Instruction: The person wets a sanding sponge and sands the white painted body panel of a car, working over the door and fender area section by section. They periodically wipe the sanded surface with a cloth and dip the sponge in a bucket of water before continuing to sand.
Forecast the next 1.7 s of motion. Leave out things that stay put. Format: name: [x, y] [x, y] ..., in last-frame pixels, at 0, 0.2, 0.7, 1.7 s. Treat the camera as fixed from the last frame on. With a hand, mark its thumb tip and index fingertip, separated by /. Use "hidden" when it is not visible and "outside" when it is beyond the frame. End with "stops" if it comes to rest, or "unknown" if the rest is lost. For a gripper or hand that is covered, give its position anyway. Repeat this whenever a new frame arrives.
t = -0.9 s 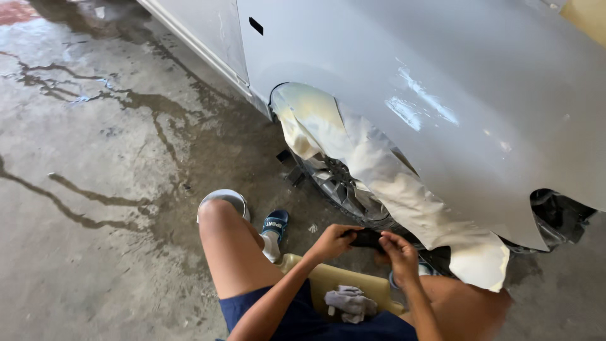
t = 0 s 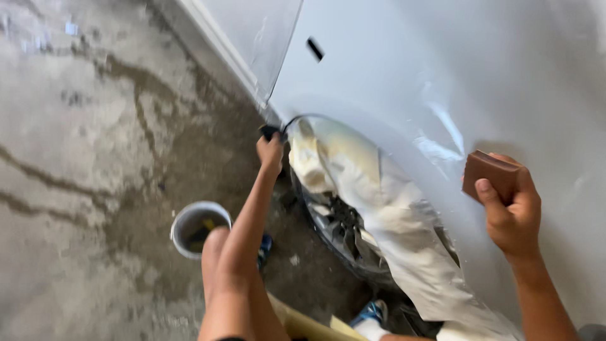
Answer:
black sandpaper sheet: [270, 133] [325, 166] [322, 197] [337, 195]
brown sanding sponge block: [490, 177] [392, 203] [359, 203] hidden
left hand: [281, 123]/[283, 125] [324, 164]/[328, 161] [321, 188]/[327, 184] [338, 218]/[342, 171]
right hand: [472, 187]/[481, 167] [393, 199]/[390, 185] [361, 196]/[354, 189] [346, 197]/[333, 193]

